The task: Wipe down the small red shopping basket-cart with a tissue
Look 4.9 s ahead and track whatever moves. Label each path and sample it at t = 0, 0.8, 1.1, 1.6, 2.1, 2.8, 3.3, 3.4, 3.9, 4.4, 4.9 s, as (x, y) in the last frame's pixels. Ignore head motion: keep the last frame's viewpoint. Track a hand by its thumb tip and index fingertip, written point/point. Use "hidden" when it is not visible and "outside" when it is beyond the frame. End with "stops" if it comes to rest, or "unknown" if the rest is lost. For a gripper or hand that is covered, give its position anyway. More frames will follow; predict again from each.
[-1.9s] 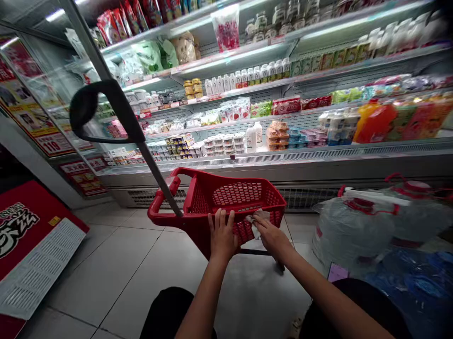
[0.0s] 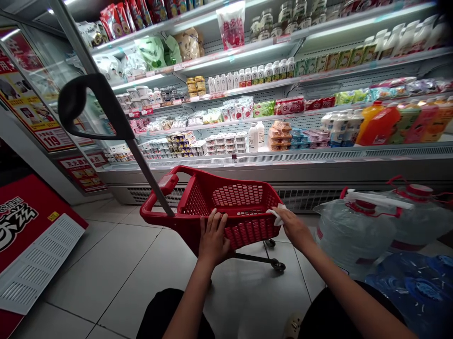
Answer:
small red shopping cart: (226, 207) (221, 203) (219, 200) (220, 203) (218, 204) (220, 206) (221, 206) (220, 207) (218, 209) stops
white tissue: (276, 216) (268, 220) (251, 228) (259, 220) (258, 223) (242, 226) (237, 237) (239, 224) (220, 235) (229, 207) (238, 198)
left hand: (222, 238)/(227, 215) (213, 214)/(210, 199) (239, 226)/(236, 210) (235, 231)/(221, 215) (221, 235)/(217, 215) (216, 234)/(214, 216) (207, 240)/(216, 220) (207, 241)/(217, 221) (202, 236)/(199, 216) (211, 244)/(199, 220) (214, 243)/(202, 220)
right hand: (285, 221)/(271, 208) (274, 228)/(261, 215) (259, 240)/(243, 224) (265, 234)/(250, 222) (268, 228)/(253, 221) (256, 231)/(240, 227) (252, 246)/(237, 245) (252, 230)/(238, 228) (229, 251)/(214, 246) (239, 221)/(225, 215) (247, 212)/(233, 205)

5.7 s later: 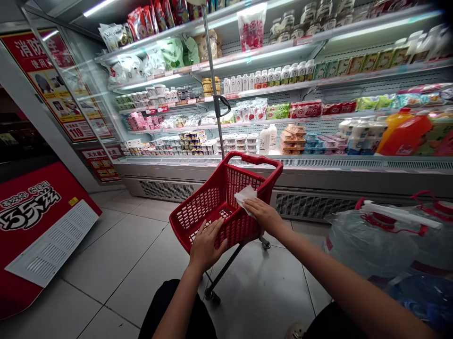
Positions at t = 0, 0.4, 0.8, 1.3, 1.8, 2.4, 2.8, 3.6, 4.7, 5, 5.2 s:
white tissue: (246, 197) (276, 177) (258, 193) (252, 200) (267, 187) (273, 186) (270, 199) (275, 184) (277, 168) (257, 199) (250, 206)
left hand: (225, 238)/(225, 218) (215, 235)/(216, 219) (237, 233)/(234, 212) (238, 240)/(234, 216) (239, 240)/(235, 216) (241, 239)/(236, 214) (244, 238)/(238, 214) (218, 244)/(221, 221) (229, 247)/(230, 219) stops
right hand: (255, 210)/(242, 203) (283, 191)/(269, 183) (272, 203)/(256, 198) (261, 215)/(247, 207) (276, 206)/(261, 196) (285, 207)/(270, 190) (274, 211)/(262, 196) (282, 201)/(271, 184) (278, 186)/(266, 173) (258, 215)/(245, 202) (256, 220)/(241, 209)

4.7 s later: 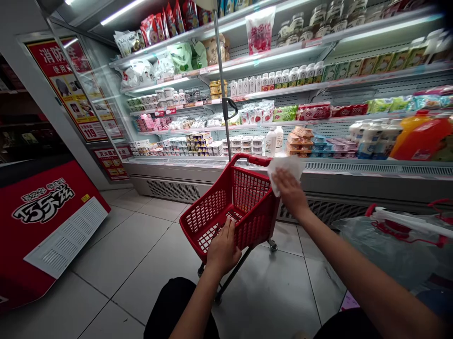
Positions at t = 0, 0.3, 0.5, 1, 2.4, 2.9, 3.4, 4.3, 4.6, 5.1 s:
small red shopping cart: (234, 208) (235, 209) (237, 210) (236, 210) (232, 208) (229, 205) (225, 202) stops
white tissue: (285, 171) (262, 202) (256, 209) (250, 215) (249, 212) (246, 217) (251, 227) (247, 214) (254, 207) (249, 235)
left hand: (234, 249)/(235, 221) (235, 251)/(236, 222) (235, 251)/(237, 223) (236, 251)/(236, 221) (228, 248)/(227, 224) (222, 244)/(222, 225) (233, 246)/(232, 226) (234, 244)/(232, 228) stops
right hand: (285, 190)/(273, 176) (263, 218)/(250, 204) (262, 223)/(246, 211) (259, 230)/(241, 219) (255, 226)/(238, 213) (263, 237)/(242, 221) (252, 244)/(247, 225) (254, 218)/(249, 203) (262, 215)/(255, 206) (261, 232)/(247, 224)

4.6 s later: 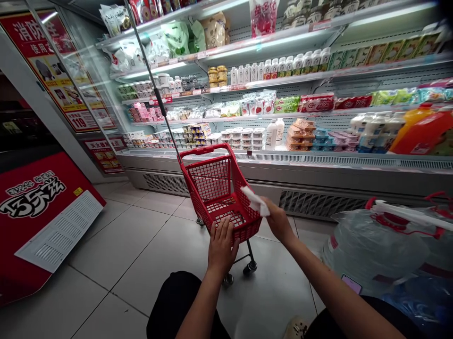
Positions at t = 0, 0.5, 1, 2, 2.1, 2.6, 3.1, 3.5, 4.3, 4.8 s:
small red shopping cart: (222, 195) (223, 195) (223, 194) (223, 193) (224, 193) (224, 191) (226, 190) (229, 190) (235, 197) (239, 200)
white tissue: (256, 201) (250, 228) (255, 215) (239, 229) (245, 223) (231, 227) (262, 207) (251, 223) (263, 207) (294, 208)
left hand: (236, 238)/(236, 223) (234, 238)/(235, 224) (236, 239)/(237, 224) (229, 242)/(233, 219) (227, 240)/(231, 220) (227, 242)/(225, 217) (231, 224)/(232, 211) (244, 222)/(245, 209) (253, 223)/(253, 201) (235, 214)/(238, 199)
right hand: (263, 208)/(256, 199) (262, 226)/(247, 217) (253, 233)/(237, 221) (250, 241)/(235, 227) (262, 235)/(245, 221) (240, 245)/(223, 229) (272, 221)/(260, 204) (261, 237)/(249, 218) (268, 228)/(261, 206) (301, 225)/(296, 205)

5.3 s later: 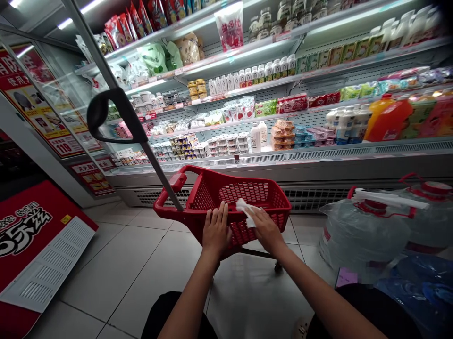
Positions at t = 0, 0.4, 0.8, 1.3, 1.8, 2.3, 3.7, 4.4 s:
small red shopping cart: (232, 206) (233, 206) (232, 210) (237, 211) (238, 211) (239, 213) (233, 207) (227, 204)
white tissue: (246, 210) (244, 211) (256, 209) (224, 212) (218, 211) (229, 209) (250, 207) (257, 205)
left hand: (229, 226)/(229, 204) (232, 228)/(231, 204) (208, 226)/(212, 207) (206, 230)/(209, 205) (198, 228)/(198, 204) (193, 228)/(194, 203) (211, 223)/(213, 204) (227, 229)/(230, 207)
right hand: (255, 224)/(244, 208) (251, 227)/(242, 210) (264, 221)/(256, 207) (234, 227)/(222, 211) (224, 225)/(214, 209) (235, 223)/(226, 207) (255, 222)/(245, 207) (261, 220)/(253, 205)

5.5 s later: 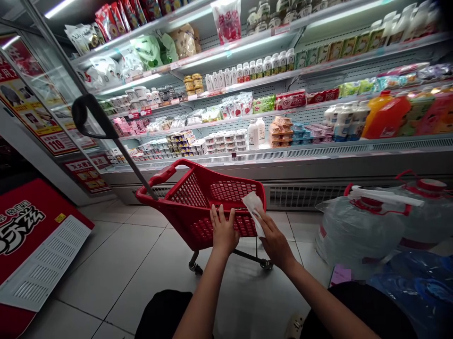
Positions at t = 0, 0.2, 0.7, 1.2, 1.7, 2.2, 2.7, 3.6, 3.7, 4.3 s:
white tissue: (254, 209) (243, 213) (249, 218) (251, 205) (232, 230) (241, 219) (238, 224) (251, 208) (260, 200) (261, 210)
left hand: (233, 232)/(233, 209) (231, 232)/(232, 211) (225, 227)/(224, 217) (220, 223)/(215, 220) (211, 230)/(209, 220) (232, 234)/(230, 221) (231, 238)/(225, 220) (233, 245)/(232, 222) (234, 245)/(233, 222) (238, 246)/(233, 220)
right hand: (266, 235)/(254, 213) (254, 229)/(237, 211) (269, 234)/(249, 217) (266, 214)/(248, 208) (253, 236)/(238, 234) (255, 237)/(240, 226) (251, 238)/(238, 228) (272, 218)/(258, 207) (275, 218)/(265, 201) (268, 237)/(257, 218)

